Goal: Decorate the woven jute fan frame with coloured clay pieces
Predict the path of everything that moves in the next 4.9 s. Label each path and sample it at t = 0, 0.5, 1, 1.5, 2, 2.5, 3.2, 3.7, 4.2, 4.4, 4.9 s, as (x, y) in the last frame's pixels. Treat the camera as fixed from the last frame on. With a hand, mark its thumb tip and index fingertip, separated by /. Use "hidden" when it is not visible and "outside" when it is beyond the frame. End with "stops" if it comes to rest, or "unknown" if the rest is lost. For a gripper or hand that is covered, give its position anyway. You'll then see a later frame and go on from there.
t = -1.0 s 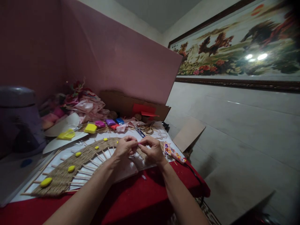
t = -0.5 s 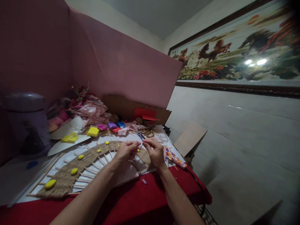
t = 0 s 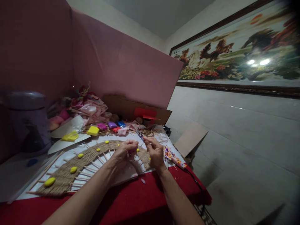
small pink clay piece: (144, 141) (144, 141) (142, 141) (140, 142) (141, 141) (141, 141) (139, 144) (142, 150) (150, 157) (154, 160) (154, 160)
left hand: (139, 141)/(135, 146) (141, 144)/(138, 144) (139, 141)/(137, 146) (140, 141)/(135, 148) (142, 144)/(142, 143) (141, 143)/(140, 145) (140, 140)/(138, 146) (139, 138)/(137, 144) (137, 140)/(136, 145) (140, 143)/(138, 147) (144, 157)/(144, 160)
right hand: (145, 141)/(142, 138) (145, 142)/(142, 141) (144, 143)/(140, 143) (143, 144)/(139, 142) (144, 143)/(141, 142) (144, 144)/(140, 142) (141, 145)/(141, 146) (146, 145)/(145, 148) (140, 150)/(141, 150) (147, 146)/(146, 147) (151, 154)/(151, 154)

